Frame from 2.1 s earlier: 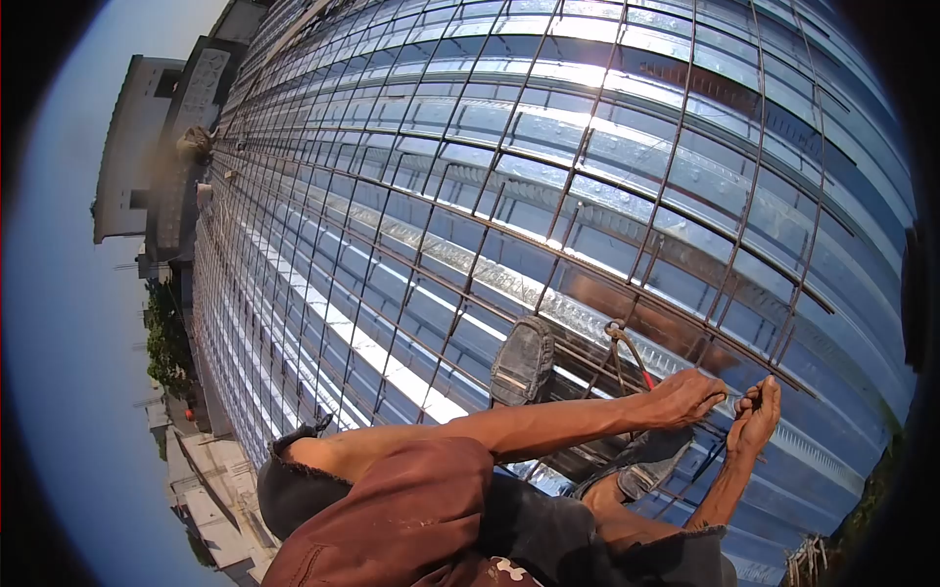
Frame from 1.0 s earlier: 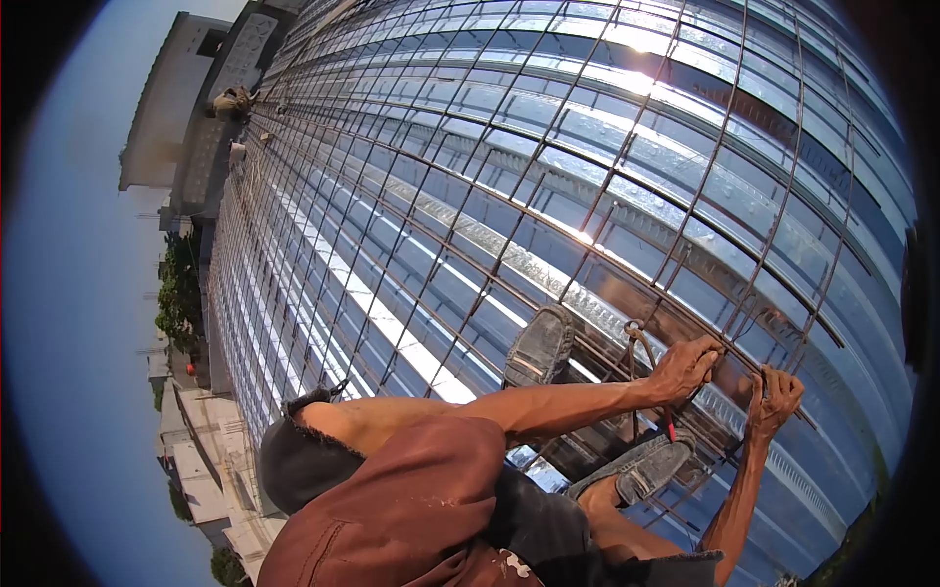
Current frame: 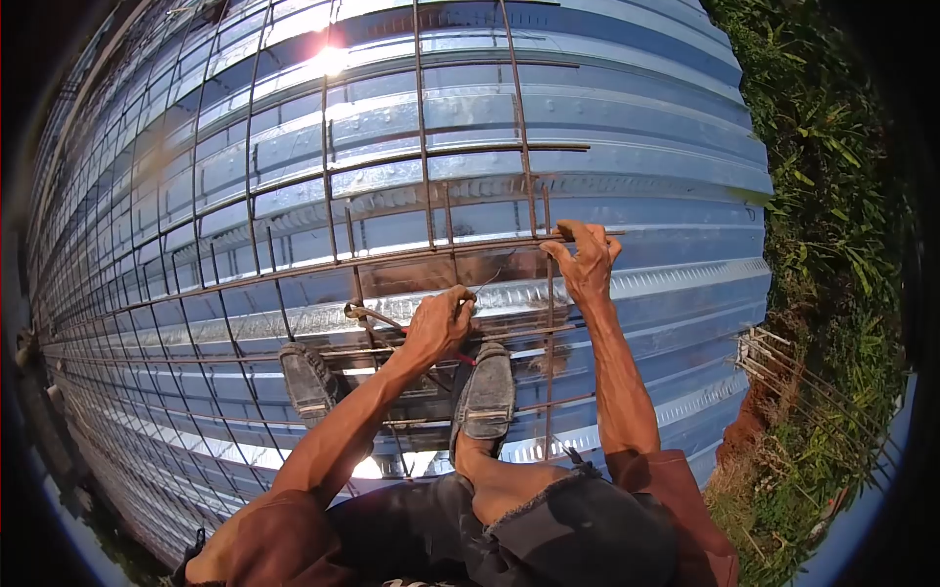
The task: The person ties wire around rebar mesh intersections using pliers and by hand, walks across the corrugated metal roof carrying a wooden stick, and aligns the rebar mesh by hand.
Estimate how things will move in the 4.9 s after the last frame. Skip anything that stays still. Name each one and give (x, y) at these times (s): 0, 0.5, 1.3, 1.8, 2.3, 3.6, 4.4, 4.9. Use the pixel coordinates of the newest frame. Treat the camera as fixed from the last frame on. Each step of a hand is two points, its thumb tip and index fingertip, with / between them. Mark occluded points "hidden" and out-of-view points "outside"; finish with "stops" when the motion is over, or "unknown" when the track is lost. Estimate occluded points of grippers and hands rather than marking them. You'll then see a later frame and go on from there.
steel pliers with one red handle: (388, 323) (388, 323) (388, 323) (388, 323) (388, 323) (402, 328) (606, 259) (576, 242)
thin tie wire: (493, 279) (512, 256) (547, 235) (564, 238) (560, 227) hidden (559, 253) (558, 256)
left hand: (471, 304)/(468, 302) (499, 278)/(499, 278) (529, 262)/(527, 256) (554, 252)/(545, 248) (580, 200)/(578, 197) (381, 178)/(391, 173) (558, 259)/(566, 272) (561, 263)/(573, 263)
right hand: (542, 249)/(556, 230) (564, 225)/(566, 216) (568, 220)/(573, 220) (559, 246)/(562, 242) (543, 250)/(544, 245) (416, 374)/(413, 338) (660, 298)/(636, 279) (623, 267)/(608, 261)

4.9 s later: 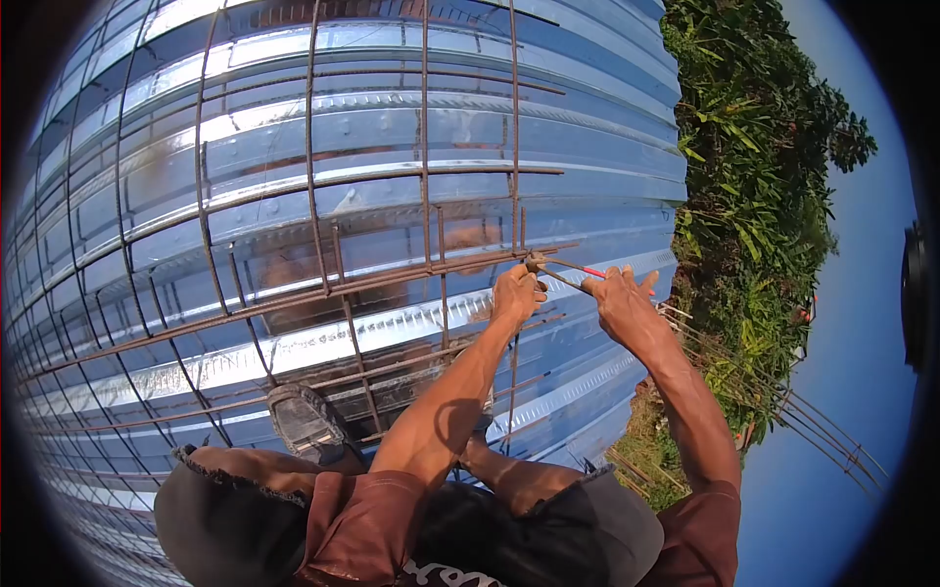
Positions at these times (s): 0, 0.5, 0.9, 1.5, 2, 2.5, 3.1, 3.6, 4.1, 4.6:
steel pliers with one red handle: (570, 270) (561, 274) (562, 276) (564, 272) (561, 285) (556, 285) (557, 281) (562, 283) (559, 310) (564, 291)
left hand: (532, 273)/(539, 272) (524, 276)/(533, 274) (524, 275)/(532, 276) (520, 274)/(525, 275) (522, 279)/(530, 279) (524, 280)/(531, 276) (526, 283)/(530, 272) (532, 279)/(535, 276) (568, 271)/(566, 281) (555, 263)/(562, 280)
right hand: (608, 293)/(590, 284) (612, 304)/(587, 294) (612, 310)/(587, 298) (607, 315)/(589, 302) (595, 337)/(581, 326) (592, 335)/(571, 319) (597, 333)/(579, 317) (590, 300)/(596, 301) (551, 339)/(556, 349) (576, 315)/(583, 325)

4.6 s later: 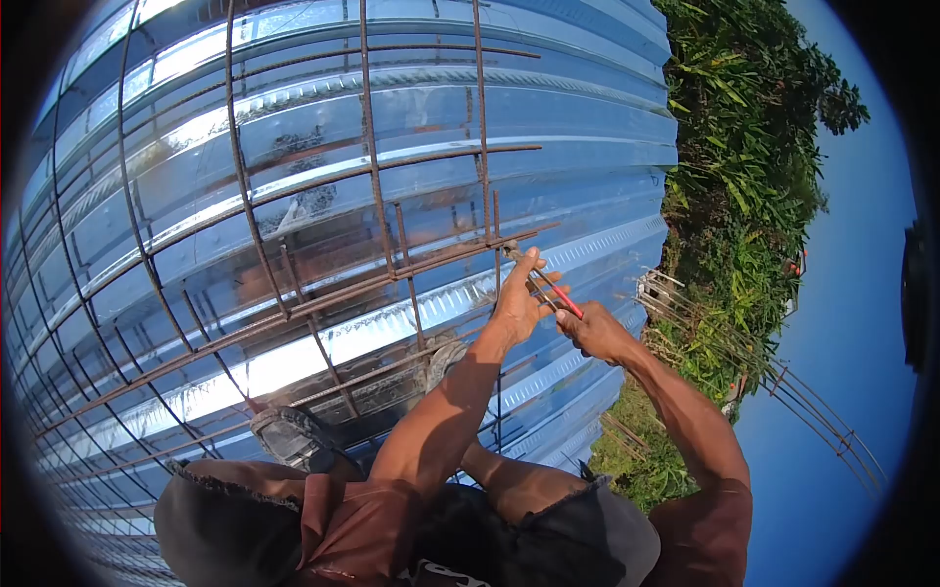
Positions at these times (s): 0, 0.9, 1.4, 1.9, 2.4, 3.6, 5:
steel pliers with one red handle: (545, 285) (548, 305) (543, 297) (526, 321) (525, 321) (515, 265) (505, 281)
thin tie wire: hidden hidden hidden hidden hidden (497, 259) (393, 453)
left hand: (535, 253)/(544, 267) (551, 249)/(556, 246) (543, 253)/(552, 256) (511, 259)/(520, 264) (498, 263)/(515, 265) (486, 268)/(488, 251) (382, 501)/(358, 447)
right hand: (560, 308)/(568, 318) (543, 331)/(553, 341) (543, 333)/(552, 348) (539, 334)/(517, 351) (535, 350)/(505, 337) (520, 301)/(530, 279) (433, 445)/(417, 423)

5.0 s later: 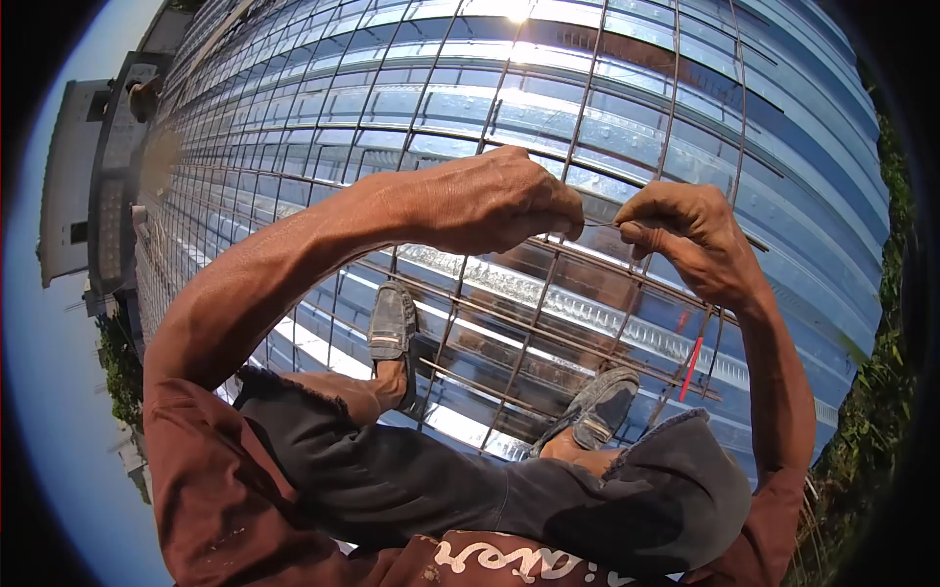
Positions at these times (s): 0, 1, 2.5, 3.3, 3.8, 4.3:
thin tie wire: (599, 223) (559, 188) (467, 224) (473, 225) (475, 226) (465, 219)
left hand: (575, 224)/(578, 220) (457, 248)/(463, 241) (465, 237)/(466, 229) (470, 225)/(480, 246) stops
right hand: (623, 235)/(621, 230) (570, 180)/(569, 180) (469, 235)/(469, 217) (474, 231)/(473, 220) (476, 236)/(466, 224) (466, 225)/(462, 219)

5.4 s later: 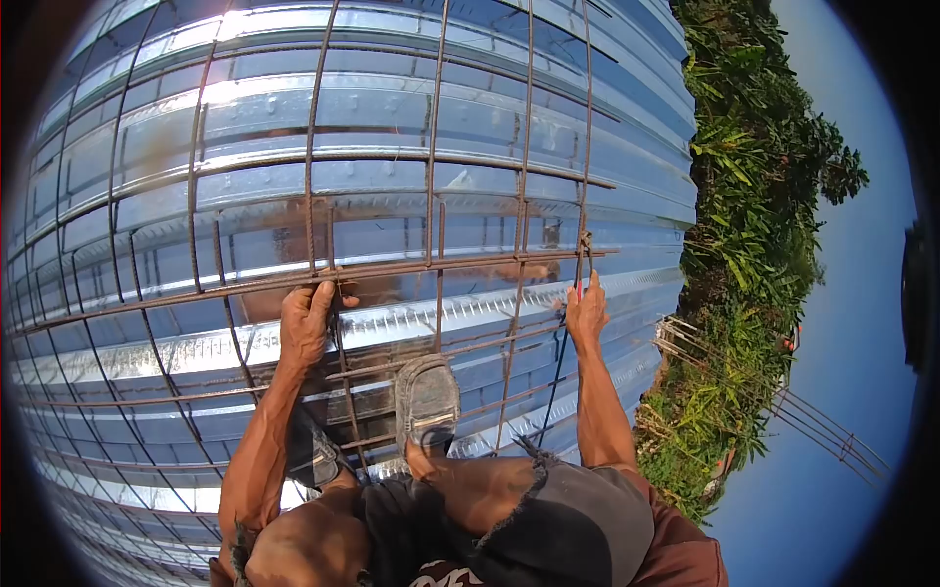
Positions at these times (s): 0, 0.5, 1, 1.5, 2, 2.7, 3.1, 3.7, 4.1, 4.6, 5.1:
steel pliers with one red handle: (585, 274) (513, 279) (365, 275) (359, 278) (358, 278) (399, 299) (378, 331) (412, 329) (410, 330) (376, 344) (381, 365)
left hand: (327, 280)/(346, 281) (327, 282)/(347, 292) (326, 287)/(343, 297) (331, 287)/(346, 298) (330, 286)/(345, 300) (332, 293)/(338, 290) (398, 348)/(393, 316) (403, 330)/(402, 319) (416, 324)/(404, 311) (397, 349)/(389, 334) (381, 361)/(394, 325)
right hand: (569, 289)/(586, 277) (551, 322)/(529, 278) (456, 291)/(390, 280) (444, 308)/(386, 283) (433, 300)/(373, 279) (431, 329)/(441, 326) (364, 371)/(369, 391) (403, 359)/(430, 380) (375, 327)/(421, 369) (381, 379)/(384, 416) (396, 392)/(384, 397)

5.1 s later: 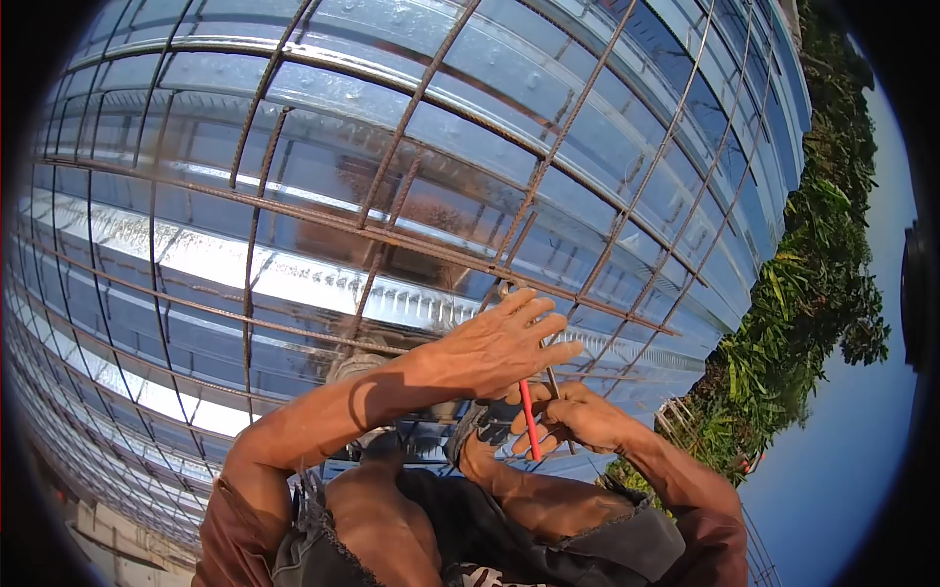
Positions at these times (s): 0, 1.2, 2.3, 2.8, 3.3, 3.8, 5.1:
steel pliers with one red handle: (530, 379) (552, 305) (554, 309) (554, 309) (554, 309) (554, 309) hidden
thin tie wire: hidden (446, 311) (438, 334) (344, 178) (264, 193) (242, 205) (233, 205)
left hand: (534, 376)/(565, 353) (450, 337)/(444, 308) (413, 357)/(421, 328) (197, 267)/(193, 259) (244, 220)/(241, 205) (231, 231)/(228, 210) (231, 207)/(226, 189)
right hand: (541, 409)/(512, 404) (562, 348)/(569, 321) (474, 337)/(462, 327) (370, 191)/(350, 170) (294, 188)/(296, 178) (252, 230)/(254, 214) (268, 240)/(249, 240)

